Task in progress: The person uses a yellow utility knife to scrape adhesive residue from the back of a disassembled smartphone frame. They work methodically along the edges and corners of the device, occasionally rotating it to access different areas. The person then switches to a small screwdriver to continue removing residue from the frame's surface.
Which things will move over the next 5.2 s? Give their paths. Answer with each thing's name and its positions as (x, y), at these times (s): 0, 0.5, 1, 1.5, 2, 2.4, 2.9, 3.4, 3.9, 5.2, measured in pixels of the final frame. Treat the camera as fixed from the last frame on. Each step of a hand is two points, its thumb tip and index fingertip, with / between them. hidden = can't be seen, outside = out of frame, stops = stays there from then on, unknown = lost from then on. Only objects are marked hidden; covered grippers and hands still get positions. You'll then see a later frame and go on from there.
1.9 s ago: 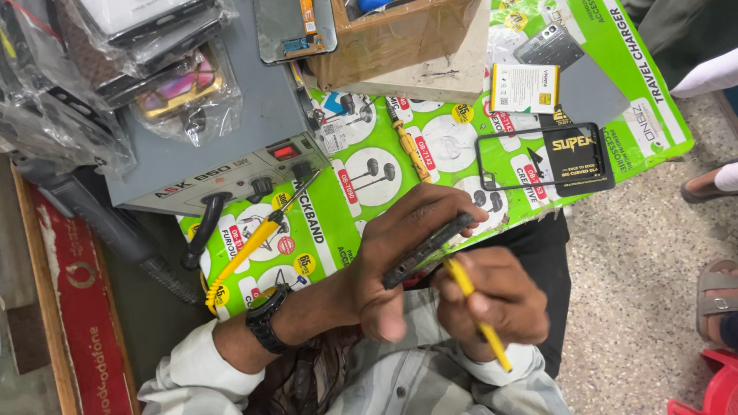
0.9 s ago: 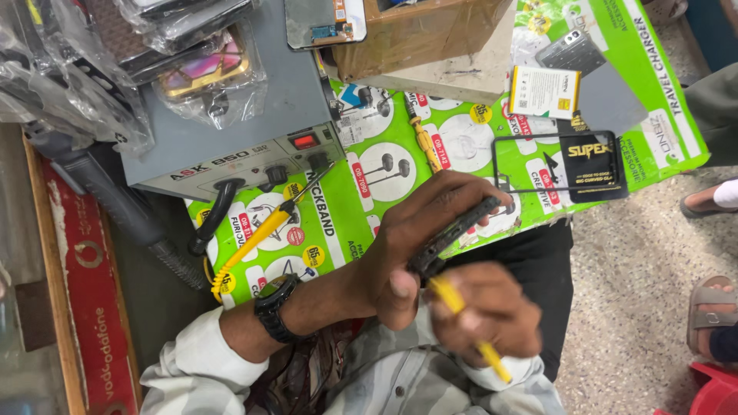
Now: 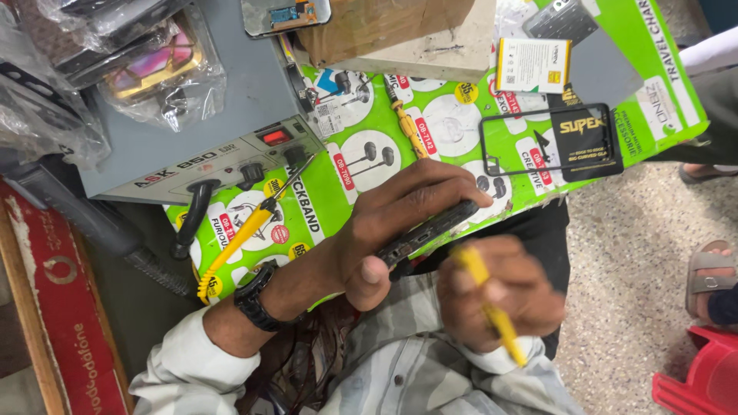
dark gray smartphone frame: (427, 233) (423, 220) (428, 199) (439, 200) (443, 193) (431, 252) (427, 270) (397, 242) (374, 252) (380, 272)
yellow utility knife: (492, 303) (480, 288) (457, 295) (479, 282) (516, 279) (530, 239) (533, 260) (576, 255) (501, 274) (482, 278)
left hand: (369, 260)/(472, 194) (366, 246)/(469, 179) (372, 229)/(466, 165) (380, 226)/(469, 173) (385, 185)/(473, 168) (365, 138)/(474, 169) (368, 145)/(472, 202) (436, 197)/(441, 175) (421, 222)/(422, 185) (410, 220)/(400, 185)
right hand: (459, 289)/(499, 289) (455, 267)/(492, 267) (422, 259)/(452, 272) (453, 241)/(497, 267) (490, 244)/(533, 259) (505, 201)/(540, 211) (519, 223)/(549, 237) (559, 216)/(587, 211) (465, 237)/(485, 241) (449, 242)/(459, 247)

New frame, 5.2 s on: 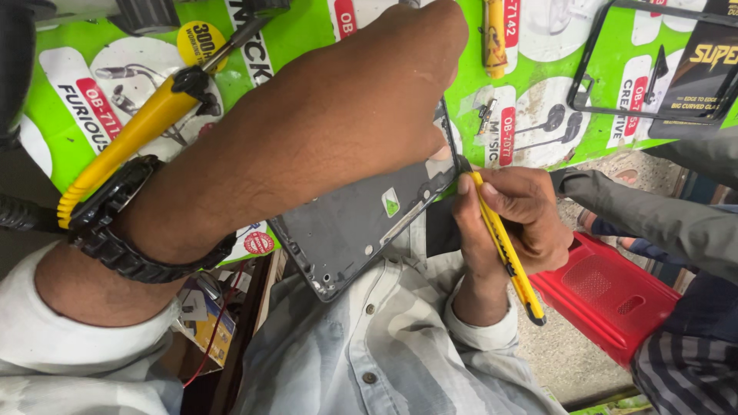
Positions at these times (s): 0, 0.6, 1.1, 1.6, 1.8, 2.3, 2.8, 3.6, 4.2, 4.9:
dark gray smartphone frame: (360, 207) (355, 208) (355, 209) (351, 211) (351, 210) (353, 211) (351, 210) (348, 210) (354, 214) (340, 212)
yellow utility knife: (504, 242) (512, 242) (509, 244) (505, 246) (504, 245) (503, 249) (508, 235) (506, 244) (495, 230) (504, 241)
left hand: (426, 130)/(431, 60) (425, 129)/(432, 49) (427, 132)/(434, 39) (418, 127)/(431, 44) (420, 126)/(430, 48) (425, 136)/(427, 54) (414, 125)/(423, 61) (407, 114)/(419, 67) (413, 102)/(416, 76) (400, 98)/(406, 72)

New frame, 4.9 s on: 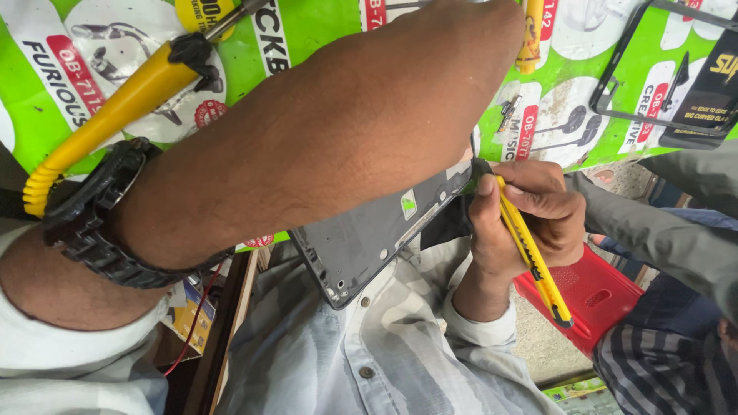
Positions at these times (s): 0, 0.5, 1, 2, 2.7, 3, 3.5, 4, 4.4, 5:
dark gray smartphone frame: (376, 214) (379, 217) (379, 214) (383, 213) (382, 209) (375, 203) (447, 196) hidden hidden hidden
yellow utility knife: (526, 247) (516, 241) (516, 238) (529, 233) (519, 226) (521, 234) (682, 261) outside outside outside
left hand: (454, 96)/(469, 70) (461, 105)/(477, 73) (453, 100)/(475, 65) (459, 117)/(466, 83) (457, 116)/(472, 65) (453, 110)/(468, 48) (511, 143)/(511, 29) unknown
right hand: (489, 175)/(518, 196) (486, 167)/(505, 192) (486, 164)/(502, 190) (493, 159)/(508, 181) (485, 151)/(503, 173) (483, 166)/(499, 186) (656, 188)/(680, 187) outside outside outside

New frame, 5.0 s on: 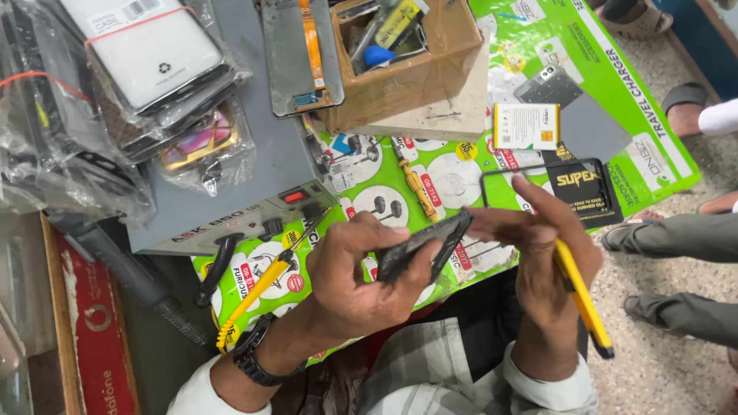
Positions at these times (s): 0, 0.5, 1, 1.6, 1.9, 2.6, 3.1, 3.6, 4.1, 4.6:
dark gray smartphone frame: (424, 248) (440, 264) (435, 255) (449, 252) (443, 254) (424, 229) (409, 224) (414, 232) (434, 236) (409, 273)
yellow utility knife: (579, 293) (573, 275) (569, 262) (550, 258) (547, 260) (545, 268) (524, 270) (542, 281) (542, 265) (536, 258)
left hand: (432, 247)/(388, 232) (452, 273)/(418, 255) (455, 257)/(418, 239) (453, 267)/(435, 256) (449, 263)/(433, 246) (428, 258)/(431, 252) (426, 253)/(422, 251) (431, 268)/(425, 275) (438, 252)/(422, 239) (426, 232)/(394, 211)
right hand: (549, 228)/(529, 185) (491, 261)/(501, 249) (489, 251)/(524, 247) (476, 253)/(521, 245) (482, 244)/(522, 246) (474, 239)/(517, 245) (469, 222)/(506, 257) (475, 237)/(523, 276) (479, 224)/(517, 256) (470, 224)/(515, 252)

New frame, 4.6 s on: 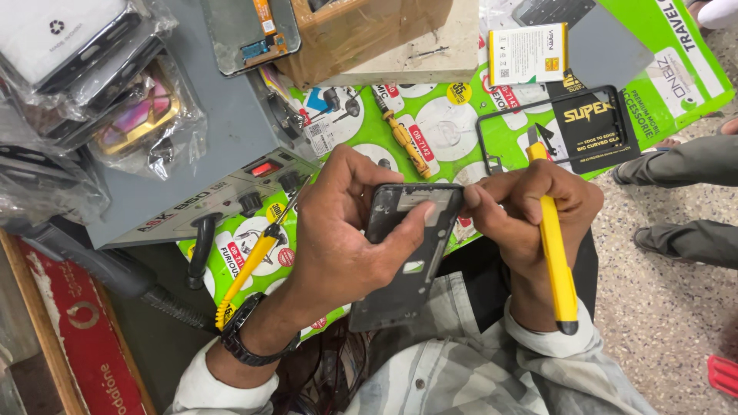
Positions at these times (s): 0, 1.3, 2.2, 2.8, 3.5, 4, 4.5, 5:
dark gray smartphone frame: (406, 256) (401, 268) (374, 212) (397, 232) (415, 280) (415, 286) (385, 253) (371, 262)
yellow utility knife: (553, 233) (553, 239) (514, 160) (516, 206) (554, 263) (557, 276) (497, 230) (469, 235)
left hand: (425, 207)/(387, 183) (398, 180)/(393, 179) (399, 205)/(374, 150) (406, 170)/(400, 165) (425, 213)/(464, 197) (430, 224)/(474, 205) (405, 191)/(413, 197) (398, 204)/(390, 185)
right hand: (476, 195)/(528, 226) (475, 192)/(523, 219) (521, 137)/(456, 125) (468, 180)/(482, 167) (483, 228)/(503, 225) (478, 250)/(498, 243) (435, 199)/(449, 190) (420, 216)/(431, 206)

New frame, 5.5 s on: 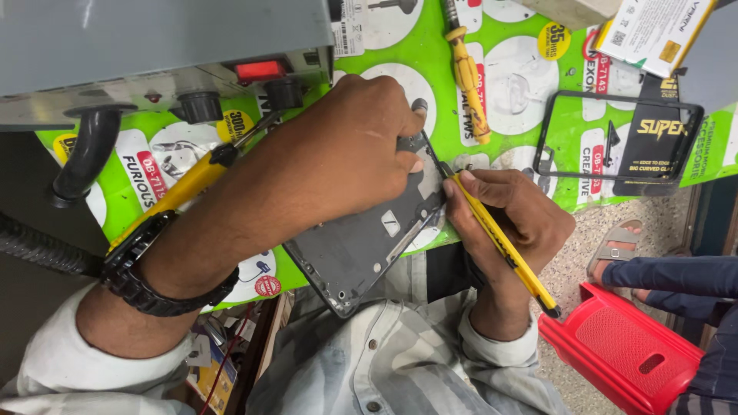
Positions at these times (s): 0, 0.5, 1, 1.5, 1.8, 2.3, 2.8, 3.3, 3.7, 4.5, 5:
dark gray smartphone frame: (363, 221) (368, 229) (360, 230) (354, 231) (354, 231) (354, 234) (356, 238) (354, 238) (353, 239) (353, 231) (356, 227)
yellow utility knife: (502, 242) (506, 238) (484, 256) (475, 258) (474, 256) (478, 262) (482, 262) (480, 267) (481, 269) (471, 257) (477, 258)
left hand: (413, 161)/(402, 145) (411, 174)/(387, 164) (399, 181)/(386, 161) (390, 175)/(385, 162) (386, 171)/(383, 157) (393, 173)/(388, 159) (393, 183)/(380, 169) (399, 191)/(384, 172) (396, 190)/(384, 174) (395, 187)/(385, 163) (394, 179)/(385, 155)
right hand: (449, 183)/(467, 183) (451, 177)/(467, 174) (448, 194)/(461, 196) (444, 194)/(458, 197) (442, 194)/(454, 194) (441, 213)/(456, 197) (454, 218)/(468, 218) (446, 229)/(462, 225) (443, 224)/(461, 221) (442, 207)/(456, 209) (447, 196)/(463, 206)

